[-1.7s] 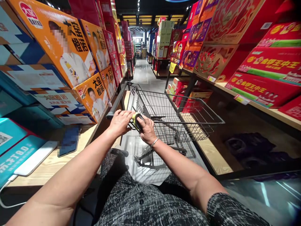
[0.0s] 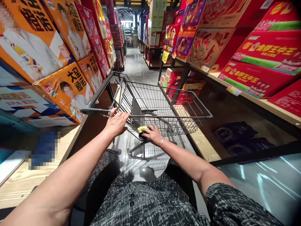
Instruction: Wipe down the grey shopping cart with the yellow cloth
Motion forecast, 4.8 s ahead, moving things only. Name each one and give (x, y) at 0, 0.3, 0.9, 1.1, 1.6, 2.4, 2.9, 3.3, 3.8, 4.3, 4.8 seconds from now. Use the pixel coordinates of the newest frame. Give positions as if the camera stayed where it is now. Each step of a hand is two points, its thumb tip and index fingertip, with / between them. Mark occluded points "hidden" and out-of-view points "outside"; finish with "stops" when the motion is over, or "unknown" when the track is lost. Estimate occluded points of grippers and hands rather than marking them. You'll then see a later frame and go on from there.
grey shopping cart: (153, 112) (153, 112) (151, 110) (151, 109) (149, 108) (149, 109) (148, 109) (149, 108) (146, 109) stops
yellow cloth: (142, 131) (137, 114) (169, 114) (144, 116) (154, 136) (163, 135) (173, 120) (177, 123) (175, 123) (172, 115) (187, 119)
left hand: (126, 127)/(130, 117) (126, 126)/(129, 117) (134, 124)/(137, 112) (136, 124)/(138, 114) (130, 120)/(134, 113) (134, 124)/(131, 114) (132, 122)/(133, 112) (147, 127)/(149, 113) (148, 126)/(148, 114) (147, 123)/(149, 115) (144, 122)/(148, 110)
right hand: (146, 134)/(143, 134) (145, 122)/(137, 118) (172, 124)/(169, 114) (148, 125)/(142, 122) (154, 141)/(152, 141) (163, 140)/(158, 139) (178, 125)/(172, 122) (177, 132)/(176, 126) (174, 125)/(179, 118) (178, 119)/(172, 113) (192, 124)/(186, 117)

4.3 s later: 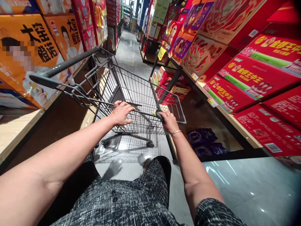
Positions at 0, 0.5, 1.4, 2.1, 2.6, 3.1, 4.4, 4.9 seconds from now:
grey shopping cart: (133, 104) (134, 103) (131, 102) (132, 99) (130, 98) (129, 98) (126, 100) (122, 101)
yellow cloth: (159, 114) (171, 121) hidden (147, 131) (136, 128) (141, 129) (133, 138) (120, 120)
left hand: (132, 120)/(135, 111) (128, 117)/(135, 105) (132, 117)/(137, 107) (135, 124)/(144, 112) (130, 121)/(138, 110) (125, 119)/(131, 108) (113, 120)/(121, 112) (109, 127)/(120, 116)
right hand: (163, 120)/(158, 113) (174, 126)/(171, 119) unknown

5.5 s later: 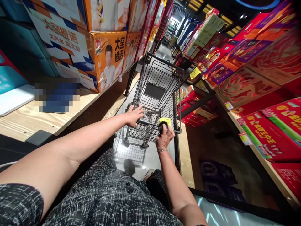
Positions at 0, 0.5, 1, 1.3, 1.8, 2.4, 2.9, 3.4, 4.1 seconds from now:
yellow cloth: (164, 124) (135, 127) (141, 127) (149, 119) (142, 136) (146, 124) (148, 125) (147, 117) (166, 106)
left hand: (135, 125)/(143, 118) (128, 118)/(138, 114) (127, 117)/(138, 111) (131, 120)/(143, 110) (132, 122)/(140, 114) (139, 123)/(146, 112) (137, 124)/(146, 112) (139, 124)/(145, 113) (143, 125)/(146, 117)
right hand: (162, 135)/(163, 124) (135, 134)/(130, 131) (139, 134)/(135, 130) (150, 127)/(145, 123) (140, 141)/(138, 140) (146, 133)/(141, 129) (149, 132)/(144, 128) (148, 125)/(143, 119) (168, 108)/(163, 107)

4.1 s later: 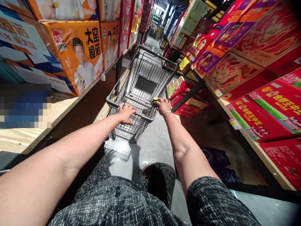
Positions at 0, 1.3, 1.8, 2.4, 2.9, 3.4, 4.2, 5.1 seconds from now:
grey shopping cart: (140, 98) (143, 96) (139, 94) (139, 94) (143, 101) (148, 104) (151, 105) (152, 106)
yellow cloth: (156, 102) (136, 130) (139, 109) (155, 100) (150, 107) (128, 130) (131, 133) (166, 107)
left hand: (134, 125)/(136, 115) (135, 106)/(132, 109) (131, 108)/(133, 108) (135, 115)/(133, 114) (128, 108)/(129, 114) (129, 106)/(129, 112) (127, 103)/(129, 111) (128, 110)/(131, 106)
right hand: (158, 104)/(153, 103) (137, 135)/(132, 135) (147, 116)/(140, 109) (156, 100)/(155, 100) (148, 117)/(150, 108) (130, 136)/(125, 134) (132, 137)/(127, 136) (172, 114)/(167, 107)

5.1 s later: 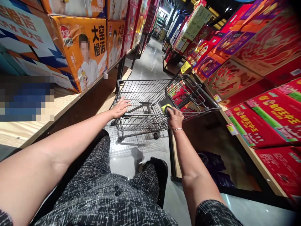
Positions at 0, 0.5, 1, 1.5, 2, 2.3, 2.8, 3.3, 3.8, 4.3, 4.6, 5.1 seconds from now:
grey shopping cart: (153, 107) (153, 105) (154, 107) (157, 116) (157, 119) (157, 117) (155, 118) (156, 116) (157, 117) (157, 116) (155, 113) (156, 114)
yellow cloth: (167, 109) (138, 112) (161, 114) (152, 113) (133, 133) (146, 122) (141, 128) (161, 127) (148, 113) (195, 135) (179, 126) (141, 132)
left hand: (129, 110)/(132, 106) (128, 110)/(131, 103) (129, 110)/(132, 106) (134, 107)/(134, 108) (130, 109)/(132, 108) (130, 107)/(129, 108) (143, 114)/(144, 112) (136, 123)/(142, 110) (140, 123)/(144, 108) (139, 120)/(142, 111) (144, 118)/(146, 106) (148, 111)/(151, 111)
right hand: (172, 116)/(168, 109) (140, 123)/(136, 113) (166, 116)/(162, 114) (157, 120)/(153, 111) (130, 137)/(126, 136) (150, 127)/(144, 122) (141, 135)/(136, 130) (164, 134)/(158, 129) (147, 122)/(147, 111) (196, 142)/(196, 132) (176, 135)/(178, 124) (138, 137)/(135, 134)

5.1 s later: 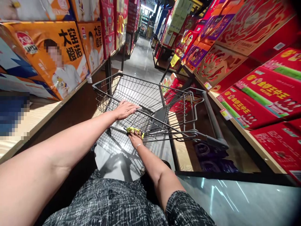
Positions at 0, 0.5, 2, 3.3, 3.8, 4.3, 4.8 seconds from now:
grey shopping cart: (143, 110) (140, 111) (138, 108) (134, 106) (129, 107) (127, 106) hidden
yellow cloth: (135, 131) (163, 127) (164, 127) (163, 112) (184, 100) (156, 107) (86, 125)
left hand: (135, 109)/(139, 108) (134, 110)/(136, 108) (144, 134)/(151, 122) (149, 140)/(148, 137) (128, 134)/(123, 139) (117, 120)/(116, 103) unknown
right hand: (132, 137)/(128, 134) (166, 135)/(160, 129) (159, 138)/(153, 130) (168, 109)/(164, 109) (185, 101)/(187, 99) (164, 120)/(163, 119) (109, 132)/(90, 123)

